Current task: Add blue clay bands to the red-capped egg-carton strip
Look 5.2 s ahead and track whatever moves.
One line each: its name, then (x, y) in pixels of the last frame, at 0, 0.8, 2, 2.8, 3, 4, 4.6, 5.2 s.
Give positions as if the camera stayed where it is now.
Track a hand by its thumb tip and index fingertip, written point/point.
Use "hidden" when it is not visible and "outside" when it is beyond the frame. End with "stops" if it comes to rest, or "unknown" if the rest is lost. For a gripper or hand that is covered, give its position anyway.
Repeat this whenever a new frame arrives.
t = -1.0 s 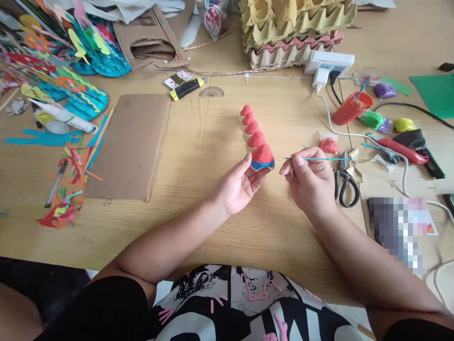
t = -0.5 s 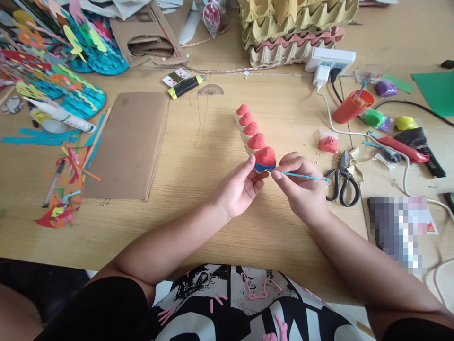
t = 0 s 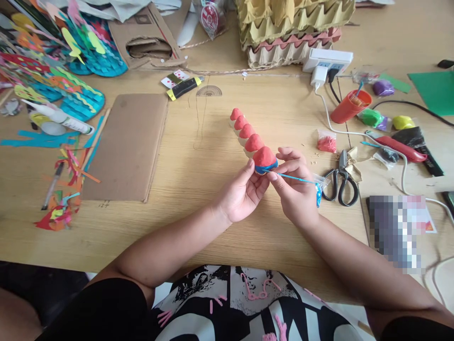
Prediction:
red-capped egg-carton strip: (252, 141) (251, 142) (252, 142) (265, 138) (266, 138) (263, 139) (262, 139) (255, 140)
left hand: (253, 157)/(265, 158) (258, 158)/(263, 165) (256, 156)/(260, 167) (256, 151)/(265, 171) (263, 161)/(267, 171) (258, 159)/(262, 176) (254, 152)/(263, 169) (258, 158)/(260, 166)
right hand: (266, 177)/(273, 175) (271, 171)/(278, 173) (274, 171)/(278, 173) (279, 161)/(274, 173) (280, 162)/(274, 171) (278, 164)/(273, 174) (277, 163)/(274, 175) (263, 171)/(267, 166)

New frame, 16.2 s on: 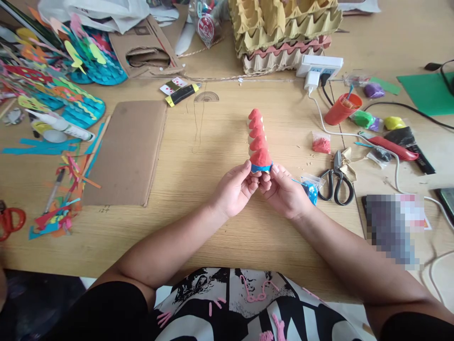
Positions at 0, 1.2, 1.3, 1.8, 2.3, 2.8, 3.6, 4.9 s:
left hand: (250, 159)/(257, 174) (262, 169)/(261, 179) (261, 167)/(261, 177) (256, 160)/(256, 176) (257, 161)/(259, 175) (257, 161)/(259, 176) (262, 167)/(263, 177) (263, 168)/(263, 176)
right hand: (272, 164)/(269, 172) (269, 167)/(266, 175) (271, 167)/(267, 174) (264, 172)/(268, 180) (264, 172)/(268, 177) (270, 169)/(268, 177) (276, 158)/(271, 178) (272, 163)/(270, 176)

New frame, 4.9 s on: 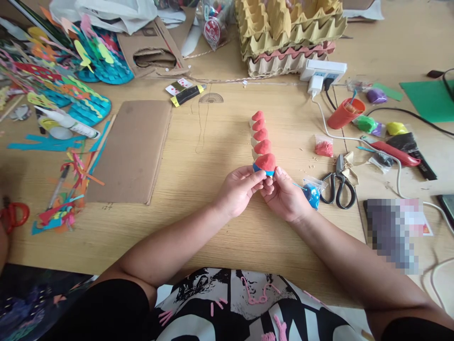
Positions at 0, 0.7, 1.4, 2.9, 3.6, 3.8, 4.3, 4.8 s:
left hand: (267, 170)/(266, 177) (269, 171)/(265, 180) (256, 159)/(264, 174) (262, 163)/(263, 176) (258, 161)/(260, 177) (258, 160)/(262, 177) (255, 160)/(262, 176) (252, 156)/(258, 174)

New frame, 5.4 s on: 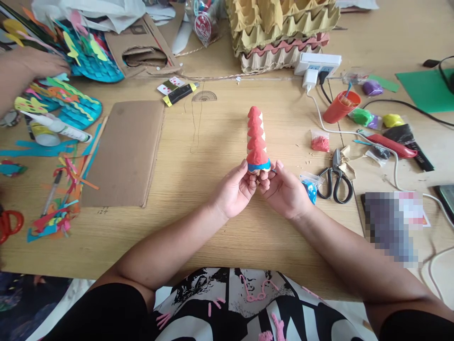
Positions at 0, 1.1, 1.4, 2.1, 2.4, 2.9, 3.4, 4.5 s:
right hand: (272, 157)/(268, 170) (267, 166)/(266, 173) (264, 170)/(264, 174) (266, 169)/(265, 175) (267, 168)/(267, 176) (268, 167)/(267, 175) (274, 154)/(268, 174) (273, 163)/(266, 169)

